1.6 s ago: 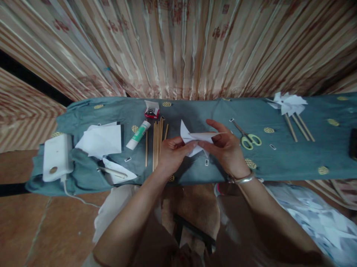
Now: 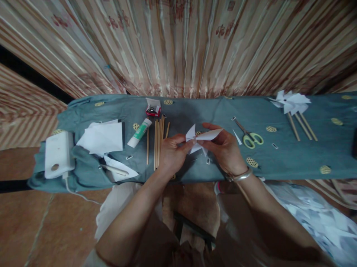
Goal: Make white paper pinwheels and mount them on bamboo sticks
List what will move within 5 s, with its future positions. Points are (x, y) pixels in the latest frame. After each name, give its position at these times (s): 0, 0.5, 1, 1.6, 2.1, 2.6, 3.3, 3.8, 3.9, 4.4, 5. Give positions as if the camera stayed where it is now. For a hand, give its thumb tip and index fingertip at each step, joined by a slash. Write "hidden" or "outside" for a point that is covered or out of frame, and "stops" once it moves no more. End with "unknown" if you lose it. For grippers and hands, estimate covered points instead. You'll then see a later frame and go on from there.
white paper pinwheel: (197, 139) (197, 139) (197, 138) (198, 138) (199, 139) (198, 139) (201, 140) (204, 144) (204, 144) (204, 147) (199, 142)
left hand: (196, 140)/(194, 147) (196, 141)/(193, 149) (197, 139)/(194, 146) (199, 140)/(196, 139) (197, 140)/(196, 140) (202, 141)/(197, 139) (206, 145)/(201, 142) (210, 146)/(205, 144) (211, 146)/(206, 144) (212, 152)/(205, 149) (190, 135)/(189, 137)
right hand: (198, 140)/(203, 127) (198, 141)/(201, 129) (198, 140)/(202, 128) (198, 140)/(202, 127) (198, 140)/(202, 129) (200, 142)/(204, 130) (203, 146)/(206, 136) (206, 148)/(206, 137) (207, 149)/(207, 137) (205, 152)/(205, 139) (204, 144)/(206, 135)

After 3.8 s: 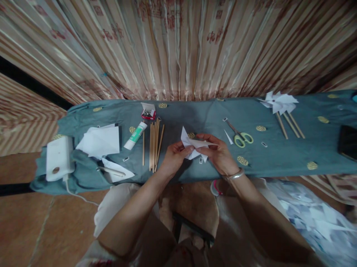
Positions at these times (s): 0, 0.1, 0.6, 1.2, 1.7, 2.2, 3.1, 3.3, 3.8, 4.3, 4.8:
white paper pinwheel: (194, 145) (194, 145) (194, 148) (190, 144) (201, 139) (197, 143) (214, 149) stops
bamboo stick: (160, 145) (160, 145) (160, 145) (160, 145) (163, 135) (179, 145) (212, 137) stops
left hand: (199, 147)/(195, 145) (199, 147)/(196, 145) (200, 152)/(196, 150) (181, 137)/(182, 139) (162, 140)/(163, 135) (181, 141)/(182, 140) (201, 147)/(199, 156) (201, 147)/(200, 158) (201, 149)/(201, 156) (201, 148)/(200, 158) (201, 152)/(199, 157)
right hand: (195, 149)/(197, 138) (196, 149)/(198, 138) (195, 152)/(196, 140) (194, 145)/(197, 137) (206, 139)/(203, 135) (200, 145)/(201, 133) (211, 149)/(220, 131) (212, 149)/(223, 130) (214, 149)/(221, 131) stops

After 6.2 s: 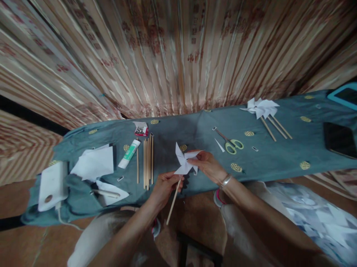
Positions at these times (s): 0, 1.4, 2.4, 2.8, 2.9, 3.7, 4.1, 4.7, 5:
white paper pinwheel: (186, 161) (188, 183) (186, 182) (192, 175) (194, 169) (196, 145) (173, 130) (178, 124) (179, 125)
bamboo stick: (175, 197) (191, 225) (188, 226) (187, 223) (187, 216) (187, 180) (174, 163) (179, 155) (180, 156)
left hand: (185, 175)/(184, 180) (192, 201)/(192, 198) (191, 201)/(191, 198) (194, 197)/(193, 197) (195, 191)/(194, 190) (196, 160)/(195, 162) (178, 143)/(176, 148) (181, 152)/(180, 150) (184, 154)/(181, 152)
right hand: (186, 162)/(186, 155) (191, 181)/(188, 174) (189, 184)/(187, 175) (187, 161)/(186, 154) (187, 156)/(186, 148) (206, 127)/(200, 128) (180, 162)/(180, 169) (173, 166)/(177, 169) (191, 147)/(193, 155)

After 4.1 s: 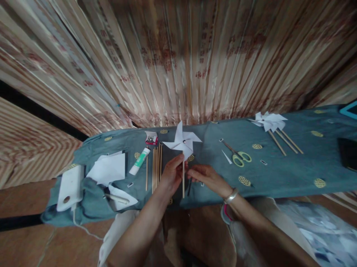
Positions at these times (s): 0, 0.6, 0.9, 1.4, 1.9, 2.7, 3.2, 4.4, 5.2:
white paper pinwheel: (184, 141) (187, 135) (189, 136) (200, 141) (196, 138) (197, 138) (196, 139) (201, 140) (203, 142)
bamboo stick: (184, 172) (188, 164) (189, 165) (195, 171) (193, 168) (193, 167) (193, 169) (195, 171) (196, 172)
left hand: (187, 154)/(185, 158) (190, 162)/(189, 160) (193, 164)/(190, 162) (201, 170)/(197, 167) (197, 167)/(193, 164) (198, 167)/(194, 165) (197, 167)/(193, 165) (201, 169)/(197, 167) (201, 171)/(199, 169)
right hand: (189, 171)/(188, 178) (183, 175)/(186, 179) (200, 158)/(202, 165) (211, 141)/(212, 144) (207, 146)/(207, 150) (198, 154)/(198, 157) (221, 141)/(221, 146) (215, 142)/(209, 145) (215, 138)/(211, 143)

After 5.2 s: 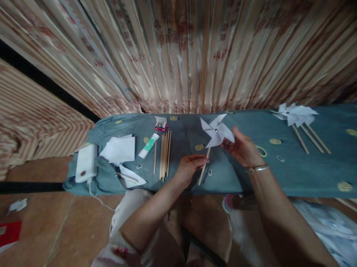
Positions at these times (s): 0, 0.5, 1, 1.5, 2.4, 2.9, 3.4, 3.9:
white paper pinwheel: (216, 131) (214, 130) (213, 130) (211, 130) (213, 130) (211, 132) (211, 131) (208, 129)
right hand: (231, 126)/(225, 132) (221, 133)/(218, 137) (218, 135)/(217, 137) (214, 138)/(212, 139) (232, 124)/(229, 126) (220, 127)/(221, 130) (217, 130)/(219, 132) (213, 131)/(215, 136)

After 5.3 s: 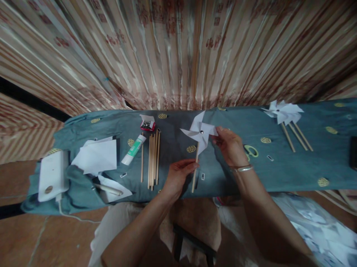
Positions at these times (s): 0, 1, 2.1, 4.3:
white paper pinwheel: (201, 132) (200, 132) (197, 131) (275, 112)
left hand: (201, 164)/(198, 162) (201, 164)/(198, 162) (200, 163)/(198, 162) (215, 183)/(206, 186)
right hand: (216, 128)/(215, 131) (212, 135)/(213, 136) (202, 144)/(202, 145) (258, 127)/(259, 127)

